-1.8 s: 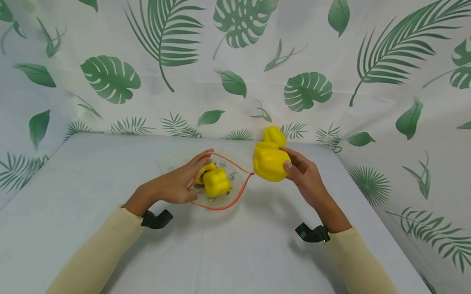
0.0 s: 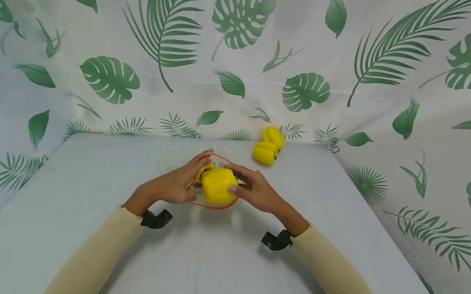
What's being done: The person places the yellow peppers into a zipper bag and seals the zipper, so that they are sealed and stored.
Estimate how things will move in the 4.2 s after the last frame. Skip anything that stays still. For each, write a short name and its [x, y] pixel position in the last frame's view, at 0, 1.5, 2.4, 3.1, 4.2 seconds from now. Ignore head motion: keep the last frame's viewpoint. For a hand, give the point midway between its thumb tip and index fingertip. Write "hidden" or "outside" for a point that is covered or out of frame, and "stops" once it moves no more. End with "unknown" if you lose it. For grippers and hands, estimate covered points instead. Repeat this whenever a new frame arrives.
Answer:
right hand: [234, 176] [237, 173] [236, 175] [243, 171] [274, 152]

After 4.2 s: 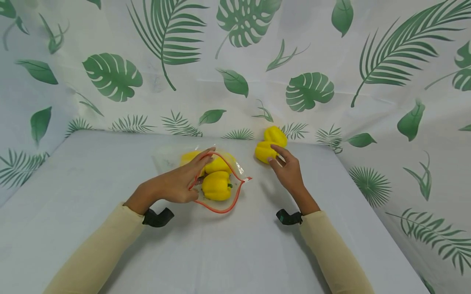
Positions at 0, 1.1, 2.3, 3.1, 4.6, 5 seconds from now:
yellow bell pepper: [266, 152] [267, 152] [267, 154] [267, 156] [252, 157] [250, 158]

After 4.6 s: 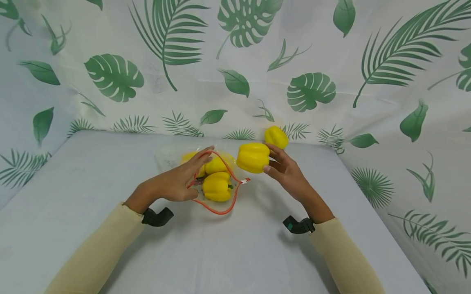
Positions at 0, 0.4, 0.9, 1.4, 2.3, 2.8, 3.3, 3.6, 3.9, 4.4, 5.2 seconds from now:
yellow bell pepper: [253, 158] [251, 158] [239, 168] [224, 186] [214, 189] [209, 186] [207, 188] [205, 187] stops
right hand: [271, 155] [270, 157] [259, 165] [245, 179] [234, 184] [226, 183] [223, 187] [219, 186] [219, 185] [218, 185] [225, 180]

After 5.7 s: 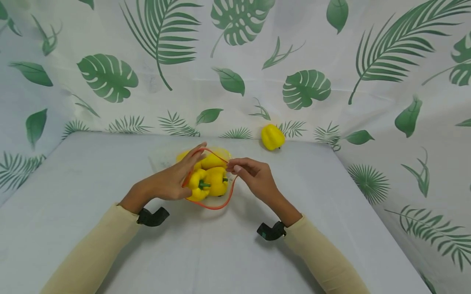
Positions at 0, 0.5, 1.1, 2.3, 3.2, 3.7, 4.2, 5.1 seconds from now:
yellow bell pepper: [272, 137] [272, 137] [272, 137] [271, 138] [271, 140] [271, 144] [265, 151] [259, 159]
right hand: [240, 166] [252, 157] [269, 150] [290, 138] [287, 139] [287, 141] [280, 147] [276, 155]

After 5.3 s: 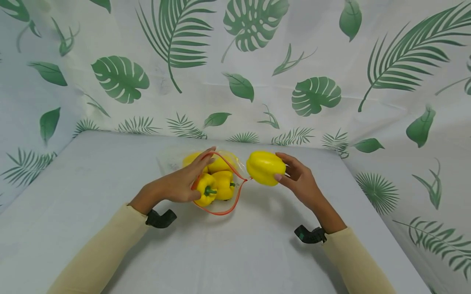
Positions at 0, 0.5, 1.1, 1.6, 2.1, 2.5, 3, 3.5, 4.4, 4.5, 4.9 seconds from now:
clear zipper bag with red seal: [208, 177] [207, 178] [207, 177] [207, 177] [207, 175] [204, 172] stops
yellow bell pepper: [266, 168] [250, 182] [233, 196] [225, 193] [219, 187] [214, 184] [211, 186] [210, 185] [210, 185] [210, 185] [210, 190]
right hand: [282, 164] [267, 177] [251, 190] [243, 187] [236, 186] [229, 183] [221, 183] [230, 178] [251, 169] stops

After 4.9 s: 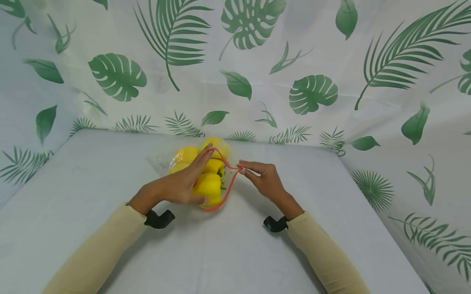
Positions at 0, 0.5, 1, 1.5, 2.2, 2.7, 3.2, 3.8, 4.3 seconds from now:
clear zipper bag with red seal: [201, 171] [201, 172] [205, 168] [211, 170] [219, 174] [218, 174] stops
yellow bell pepper: [208, 188] [206, 187] [209, 174] [206, 161] [208, 162] [207, 161] [206, 161] [202, 158] [202, 163]
left hand: [218, 173] [208, 179] [205, 172] [195, 163] [197, 148] [196, 141] [194, 141] [191, 135] [221, 120]
right hand: [248, 169] [250, 167] [256, 163] [267, 156] [286, 148] [283, 144] [278, 144] [276, 148] [275, 148]

